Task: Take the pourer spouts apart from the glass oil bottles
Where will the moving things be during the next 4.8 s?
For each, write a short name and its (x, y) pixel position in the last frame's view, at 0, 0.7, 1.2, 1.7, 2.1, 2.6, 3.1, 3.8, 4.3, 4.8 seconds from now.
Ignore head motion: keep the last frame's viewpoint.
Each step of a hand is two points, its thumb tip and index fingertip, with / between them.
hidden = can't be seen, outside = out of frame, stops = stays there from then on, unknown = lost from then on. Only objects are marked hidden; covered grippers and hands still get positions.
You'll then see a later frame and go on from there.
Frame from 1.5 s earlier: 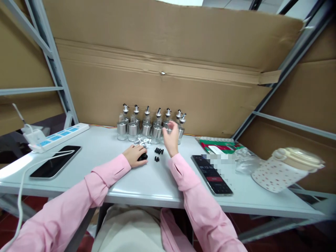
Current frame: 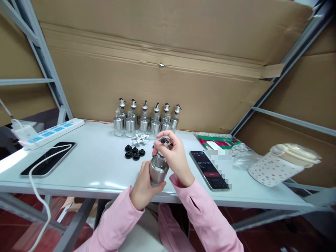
glass oil bottle with steel sleeve: (159, 169) (154, 174) (151, 171) (151, 170) (153, 171) (154, 172) (159, 171) (179, 136) (176, 130) (176, 129)
silver metal pourer spout: (165, 142) hidden hidden hidden hidden hidden hidden hidden hidden (162, 184)
left hand: (164, 181)/(156, 164) (159, 189)/(158, 169) (157, 182)/(153, 167) (158, 186)/(155, 166) (158, 185)/(156, 167) (159, 186)/(156, 168) (163, 185)/(160, 161) (156, 239)/(162, 220) unknown
right hand: (155, 141)/(159, 139) (153, 134)/(161, 152) (165, 132)/(161, 155) (150, 123)/(158, 141) (171, 124)/(168, 146) (157, 119)/(163, 142) (165, 159)/(165, 160) (184, 124)/(184, 124) (181, 121)/(181, 117) (161, 124)/(159, 128)

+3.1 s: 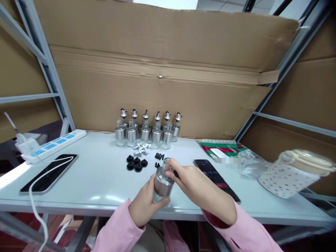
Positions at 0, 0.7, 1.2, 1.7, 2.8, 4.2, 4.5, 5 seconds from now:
glass oil bottle with steel sleeve: (163, 183) (182, 145) (179, 138) stops
silver metal pourer spout: hidden hidden hidden (167, 205) (155, 148) stops
left hand: (168, 199)/(164, 173) outside/(169, 243) unknown
right hand: (169, 172)/(169, 172) (186, 133)/(186, 132) (183, 129)/(183, 125) (163, 133)/(162, 138) (165, 146)/(168, 152) (168, 155)/(162, 157) (168, 158)/(162, 160) (164, 163)/(162, 161)

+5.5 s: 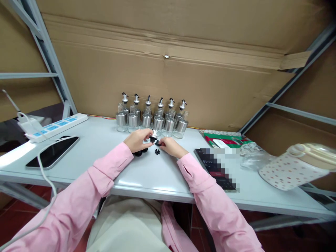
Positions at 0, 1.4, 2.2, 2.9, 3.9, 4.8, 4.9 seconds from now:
right hand: (161, 147)/(158, 146) (156, 147)/(156, 146) (157, 135)/(155, 134) (159, 132)/(161, 140) (158, 130)/(162, 142) (155, 138)/(154, 140) (156, 138)/(155, 139)

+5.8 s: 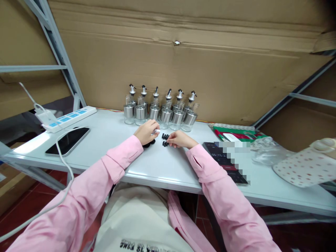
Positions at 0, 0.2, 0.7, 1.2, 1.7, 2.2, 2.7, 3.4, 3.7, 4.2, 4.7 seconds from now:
silver metal pourer spout: (157, 131) (157, 131) (158, 131) (157, 131) (158, 131) (157, 131) (157, 131) (157, 132) (157, 130) (157, 129) (163, 127)
left hand: (158, 132)/(158, 132) (159, 132)/(157, 132) (159, 133)/(158, 133) (159, 133)/(158, 133) (159, 133)/(158, 133) (159, 132)/(158, 132) (159, 132)/(158, 132) (158, 133)/(158, 132) (158, 133)/(159, 128) (157, 135)/(158, 125) (162, 131)/(158, 123)
right hand: (167, 142)/(169, 144) (166, 138)/(169, 143) (168, 131)/(168, 139) (162, 138)/(162, 138) (162, 136)/(162, 137) (168, 130)/(168, 132) (169, 138)/(167, 135) (165, 135)/(164, 134) (168, 123)/(167, 129) (159, 131)/(160, 136) (166, 124)/(166, 129)

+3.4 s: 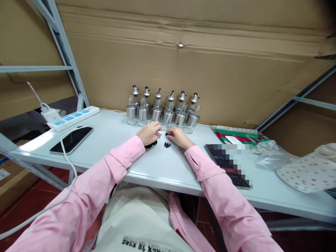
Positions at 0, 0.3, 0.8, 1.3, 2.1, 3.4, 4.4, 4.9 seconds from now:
silver metal pourer spout: (159, 132) (159, 131) (159, 130) (165, 127) hidden (168, 132) (164, 127) (164, 132)
black pourer stopper: hidden hidden hidden (160, 127) (164, 130) hidden (167, 128) hidden
left hand: (161, 133)/(161, 133) (160, 134)/(161, 129) (159, 136)/(161, 126) (164, 132)/(161, 123) (162, 132)/(166, 129) (169, 136)/(164, 137) (162, 128)/(160, 130) (164, 134)/(160, 133)
right hand: (167, 136)/(166, 135) (171, 124)/(169, 130) (161, 132)/(162, 136) (168, 125)/(168, 130) (164, 131)/(167, 129) (171, 127)/(174, 136) (161, 121)/(165, 129) (161, 126)/(166, 133)

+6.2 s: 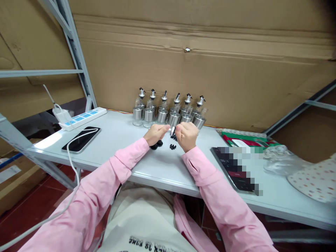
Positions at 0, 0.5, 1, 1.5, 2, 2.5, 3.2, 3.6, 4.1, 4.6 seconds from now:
silver metal pourer spout: (172, 130) (167, 128) (157, 123) (150, 120) (149, 127) (149, 129) hidden hidden hidden hidden
black pourer stopper: hidden (171, 129) (163, 125) (161, 130) (167, 128) (165, 133) (160, 140) stops
left hand: (170, 125)/(161, 137) (166, 129)/(163, 130) (158, 121)/(154, 124) (148, 114)/(143, 124) (149, 128)/(149, 128) (148, 131)/(148, 129) (151, 130)/(151, 131) stops
right hand: (175, 125)/(177, 135) (170, 120)/(171, 135) (166, 120)/(163, 130) (160, 132)/(161, 131) (168, 130)/(167, 126) (169, 133)/(163, 131) (162, 139)/(158, 138) (163, 137)/(157, 138) (162, 136)/(158, 137) (160, 139)/(158, 138)

